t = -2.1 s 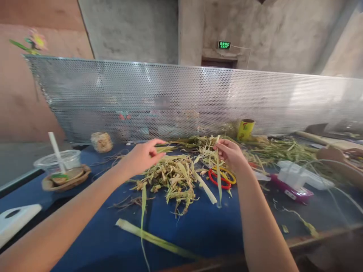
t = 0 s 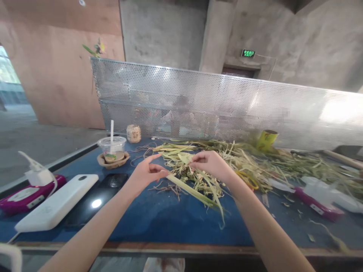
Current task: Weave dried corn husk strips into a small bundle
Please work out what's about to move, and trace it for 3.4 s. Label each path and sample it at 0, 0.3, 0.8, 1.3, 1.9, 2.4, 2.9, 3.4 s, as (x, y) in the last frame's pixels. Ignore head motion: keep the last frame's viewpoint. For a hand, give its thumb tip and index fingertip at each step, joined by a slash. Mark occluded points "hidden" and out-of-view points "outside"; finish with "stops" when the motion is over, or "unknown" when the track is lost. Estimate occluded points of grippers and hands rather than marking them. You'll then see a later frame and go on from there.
bunch of pale corn husk strips: (209, 184) (185, 170) (176, 171) (175, 170) (185, 185) (184, 187) (184, 182) (174, 165)
left hand: (170, 170)/(162, 154) (174, 159)/(167, 152) (172, 164)/(166, 156) (171, 163)/(171, 158) (174, 168)/(170, 155) (172, 167)/(169, 156) (170, 162)/(169, 152) (170, 162)/(165, 148)
right hand: (188, 165)/(189, 167) (186, 169)/(180, 172) (186, 175)/(178, 173) (183, 180)/(177, 177) (188, 172)/(182, 172) (170, 172)/(177, 173) (169, 166)/(171, 163) (174, 163)/(166, 154)

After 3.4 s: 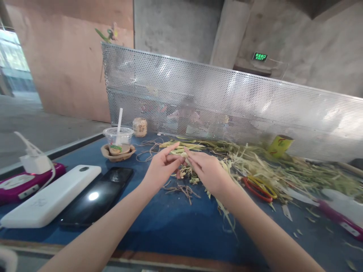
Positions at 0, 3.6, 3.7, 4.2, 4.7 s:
bunch of pale corn husk strips: (190, 162) hidden (222, 160) (210, 180) (211, 165)
left hand: (187, 157)/(178, 143) (187, 166)/(183, 149) (191, 159)/(180, 142) (194, 161)/(182, 144) (210, 179)/(209, 179)

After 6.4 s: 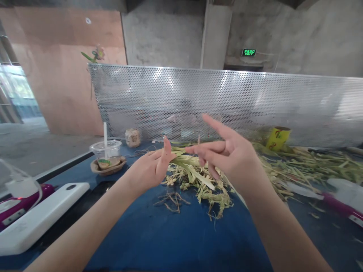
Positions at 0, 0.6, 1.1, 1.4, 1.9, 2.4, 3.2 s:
bunch of pale corn husk strips: (190, 169) (180, 176) (202, 200) (186, 172) (181, 176) (175, 179) (175, 177)
left hand: (170, 161)/(170, 139) (169, 159)/(171, 135) (174, 168)/(175, 148) (175, 171)/(161, 137) (175, 176)/(166, 152) (173, 178)/(164, 148) (171, 170)/(144, 138)
right hand: (197, 151)/(194, 124) (175, 155)/(170, 154) (178, 163)/(175, 160) (178, 169)/(177, 157) (183, 191)/(169, 193) (177, 186)/(171, 189) (175, 178)/(176, 179)

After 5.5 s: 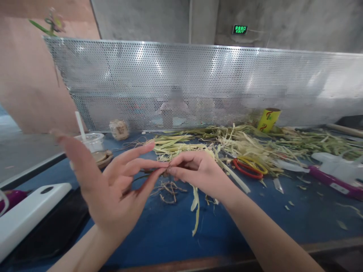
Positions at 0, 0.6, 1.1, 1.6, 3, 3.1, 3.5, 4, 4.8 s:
bunch of pale corn husk strips: (168, 171) (175, 179) (168, 184) (169, 175) (158, 181) (157, 183) (155, 186) (169, 178) (161, 177)
right hand: (168, 171)/(168, 173) (172, 171)/(169, 175) (172, 183)/(170, 185) (176, 178)/(176, 179) (171, 183)/(162, 185) (171, 184)/(157, 183) (171, 186)/(153, 174) unknown

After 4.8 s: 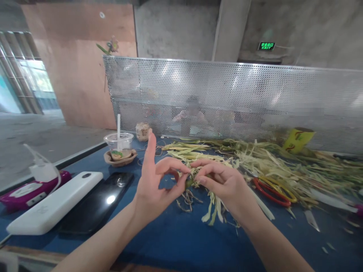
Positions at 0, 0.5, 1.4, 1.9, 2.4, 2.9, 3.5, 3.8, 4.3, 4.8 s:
bunch of pale corn husk strips: (191, 181) (194, 181) (195, 181) (204, 188) (206, 187) (200, 184) (201, 182) (187, 184) (199, 202) (210, 229)
left hand: (185, 177)/(148, 129) (191, 177)/(154, 132) (188, 171)/(173, 146) (192, 184)/(173, 141) (193, 186)/(165, 133) (187, 169)/(164, 136) (194, 176)/(177, 148) (191, 172)/(170, 142) (194, 189)/(159, 132) (203, 226)/(174, 138)
right hand: (196, 178)/(197, 181) (200, 176)/(201, 178) (192, 194)/(187, 201) (194, 190)/(202, 187) (189, 199)/(192, 169) (192, 184)/(190, 183) (195, 184)/(191, 194) (193, 179)/(193, 186) (199, 196)/(204, 194) (202, 235)/(205, 230)

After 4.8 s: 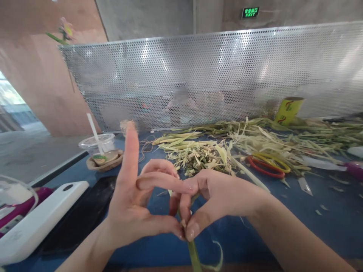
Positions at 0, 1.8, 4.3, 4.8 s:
bunch of pale corn husk strips: (188, 234) (193, 234) (180, 196) (185, 199)
right hand: (184, 239)/(187, 232) (191, 239)/(193, 225) (178, 192)/(171, 191) (186, 192)/(186, 199)

